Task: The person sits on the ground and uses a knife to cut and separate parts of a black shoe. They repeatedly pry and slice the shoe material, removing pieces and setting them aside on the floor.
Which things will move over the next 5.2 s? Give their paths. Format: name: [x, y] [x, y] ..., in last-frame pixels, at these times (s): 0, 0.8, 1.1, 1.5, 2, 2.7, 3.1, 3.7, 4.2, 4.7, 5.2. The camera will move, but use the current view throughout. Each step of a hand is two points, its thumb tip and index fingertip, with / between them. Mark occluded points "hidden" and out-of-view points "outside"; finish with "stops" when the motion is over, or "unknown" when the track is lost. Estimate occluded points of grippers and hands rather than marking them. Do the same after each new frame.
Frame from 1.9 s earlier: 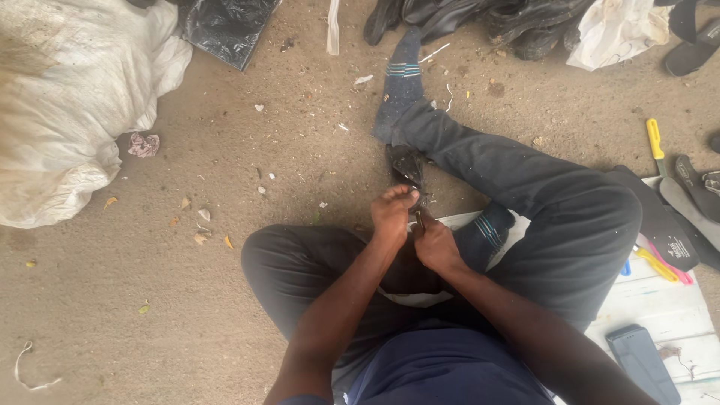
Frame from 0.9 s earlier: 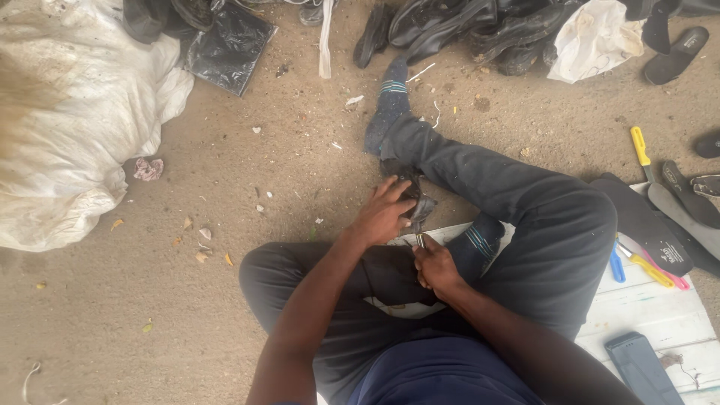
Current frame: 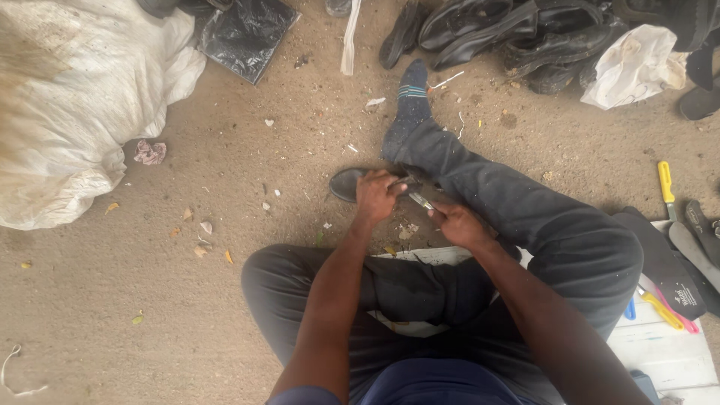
knife with steel blade: [422, 201] [398, 202] [409, 190] [401, 207] [394, 202] [392, 220] [397, 238] [407, 203] [401, 239] [396, 236] [370, 165]
small black shoe: [366, 185] [356, 184] [367, 186] [365, 188] [367, 186] [368, 183] [366, 182] [374, 172] [372, 173] [365, 176] [357, 181]
left hand: [405, 188]/[399, 185] [373, 166]/[368, 170] [391, 187]/[379, 183] [383, 178]/[379, 179] [379, 175]/[375, 178] [372, 166]/[369, 171] [364, 157]/[362, 162] [384, 165]/[360, 155] [376, 161]/[355, 155] [357, 165]/[350, 162] [350, 171]/[337, 162]
right hand: [430, 215]/[428, 204] [400, 212]/[399, 200] [416, 196]/[411, 185] [405, 217]/[407, 208] [396, 216]/[398, 213] [394, 228]/[395, 222] [406, 253]/[408, 244] [410, 216]/[411, 210] [402, 246]/[404, 241] [404, 257]/[409, 238] [377, 179]/[376, 162]

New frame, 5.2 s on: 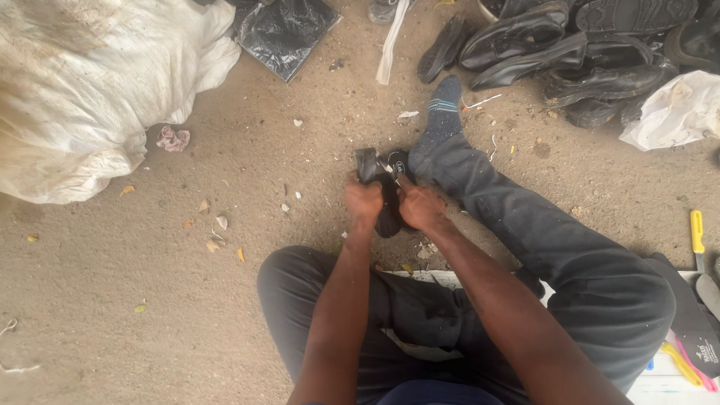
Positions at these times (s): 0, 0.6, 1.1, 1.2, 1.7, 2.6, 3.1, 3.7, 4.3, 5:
knife with steel blade: [396, 179] [414, 224] [416, 236] [407, 232] [437, 250] [402, 220] [413, 241] [413, 213] [403, 221] [424, 244]
small black shoe: [380, 194] [383, 191] [378, 194] [371, 198] [362, 186] [377, 179] [375, 186] [368, 184] [361, 189] [413, 177]
black insole with white logo: [402, 182] [402, 182] [402, 182] [402, 182] [402, 182] [402, 182] [402, 182] [402, 182] [398, 167] hidden
left hand: [375, 183]/[362, 172] [376, 181]/[365, 169] [373, 183]/[362, 174] [368, 187]/[359, 178] [358, 176]/[332, 160] [399, 173]/[362, 160] [396, 174]/[358, 160] [387, 176]/[343, 158] [374, 177]/[349, 170] [503, 99]/[481, 89]
right hand: [401, 194]/[402, 177] [419, 237]/[419, 219] [423, 251]/[422, 230] [413, 243]/[409, 222] [450, 273]/[444, 245] [407, 230]/[403, 214] [430, 260]/[426, 241] [423, 231]/[422, 218] [412, 234]/[409, 222] [434, 258]/[436, 254]

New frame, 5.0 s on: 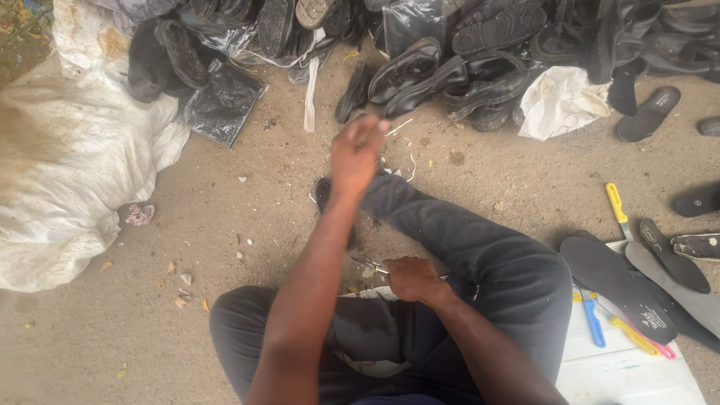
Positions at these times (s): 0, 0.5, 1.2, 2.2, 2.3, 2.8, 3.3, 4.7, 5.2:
knife with steel blade: [375, 267] [383, 244] [352, 267] [387, 242] [386, 246] [387, 232] [380, 238] [347, 245] [348, 255]
black lace-up shoe: [354, 92] [354, 92] [354, 92] [318, 217] [322, 214] [335, 211] stops
left hand: [385, 128]/[375, 122] [309, 228]/[307, 231] [340, 126]/[325, 120] [304, 237]/[300, 220] [302, 224]/[299, 208] [332, 232]/[321, 219] [337, 237]/[339, 223] [329, 237]/[324, 233] [322, 235]/[317, 231]
right hand: [385, 278]/[389, 273] [392, 257]/[398, 255] [361, 280]/[366, 269] [394, 257]/[402, 254] [394, 259]/[403, 255] [394, 253]/[401, 245] [386, 257]/[390, 249] [360, 265]/[361, 247] [359, 275]/[364, 261]

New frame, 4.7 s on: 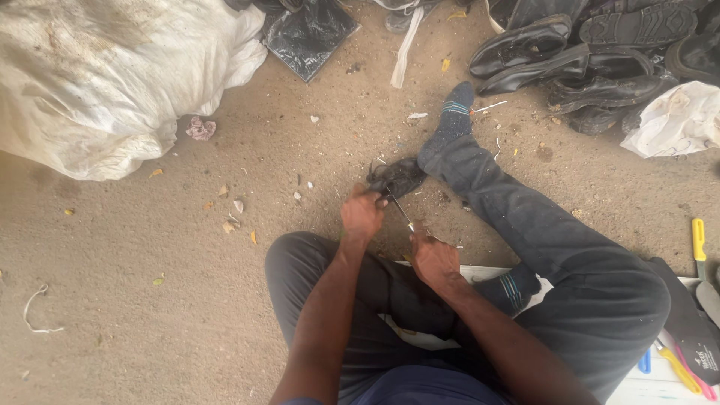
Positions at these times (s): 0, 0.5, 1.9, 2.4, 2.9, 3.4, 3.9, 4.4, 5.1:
knife with steel blade: [403, 214] [402, 223] [416, 234] [430, 225] [421, 218] [415, 223] [415, 239] [423, 249] [428, 256]
black lace-up shoe: [396, 179] [397, 178] [396, 188] [400, 181] [397, 182] [396, 185] [399, 188] [410, 193] [418, 196]
left hand: [385, 201]/[380, 196] [377, 197]/[373, 192] [384, 214]/[380, 206] [405, 204]/[401, 198] [393, 206]/[389, 200] [393, 210]/[388, 204] [397, 212]/[395, 209] [408, 213]/[409, 209] [410, 210]/[413, 205]
right hand: [413, 236]/[416, 219] [410, 246]/[415, 234] [423, 250]/[427, 241] [437, 236]/[440, 236] [428, 233]/[429, 221] [423, 232]/[421, 230] [417, 248]/[417, 251] [424, 262]/[424, 265] [425, 267]/[429, 259]

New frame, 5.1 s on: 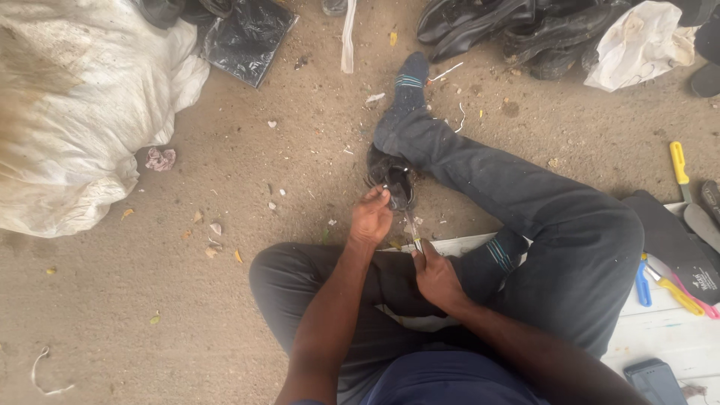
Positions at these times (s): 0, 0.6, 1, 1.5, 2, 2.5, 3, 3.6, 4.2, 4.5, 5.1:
knife with steel blade: [414, 234] [403, 218] [402, 216] [422, 219] [414, 222] [415, 213] [408, 186] [401, 202] [397, 218] [412, 212] [399, 231]
black lace-up shoe: [390, 178] [391, 176] [388, 175] [400, 175] [402, 177] [404, 175] [368, 176] [372, 175] [375, 175] [385, 171] [379, 171]
left hand: [387, 193]/[389, 187] [396, 194]/[403, 182] [401, 203]/[399, 191] [421, 186]/[415, 179] [423, 177]/[414, 171] [415, 198]/[416, 180] [383, 168]/[379, 167] [383, 170]/[383, 162] [377, 160]/[377, 161] [403, 178]/[381, 163] [387, 177]/[378, 165]
right hand: [413, 246]/[416, 237] [401, 224]/[395, 224] [407, 228]/[407, 239] [421, 232]/[416, 239] [409, 228]/[405, 234] [412, 218]/[407, 221] [418, 199]/[423, 198] [402, 211]/[405, 215] [407, 230]/[411, 229] [418, 222]/[419, 219] [402, 244]/[406, 246]

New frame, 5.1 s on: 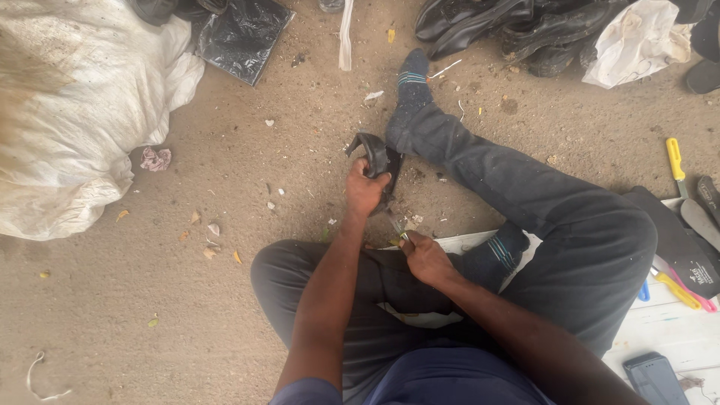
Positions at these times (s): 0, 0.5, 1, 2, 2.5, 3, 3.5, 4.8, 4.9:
knife with steel blade: [398, 228] [400, 232] [401, 233] [390, 182] [390, 191] [386, 208] [428, 184] [426, 204] [429, 200]
black lace-up shoe: [378, 169] [377, 176] [384, 182] [372, 189] [375, 197] [377, 227] [348, 217] [335, 194] [333, 196]
dark worn insole: hidden hidden [399, 186] [399, 186] [399, 186] [399, 186] [399, 186] [306, 113] [304, 112]
left hand: [386, 175]/[377, 163] [388, 177]/[380, 170] [387, 176]/[376, 163] [379, 176]/[368, 170] [376, 185]/[367, 184] [375, 223]/[370, 222] [371, 214]/[370, 214] [390, 215]/[373, 185] [391, 218]/[378, 195]
right hand: [402, 242]/[406, 243] [401, 243]/[399, 246] [399, 243]/[404, 246] [393, 184]/[392, 169] [393, 201]/[392, 189] [408, 223]/[403, 206] [441, 209]/[439, 187] [436, 222]/[434, 203] [440, 220]/[438, 199]

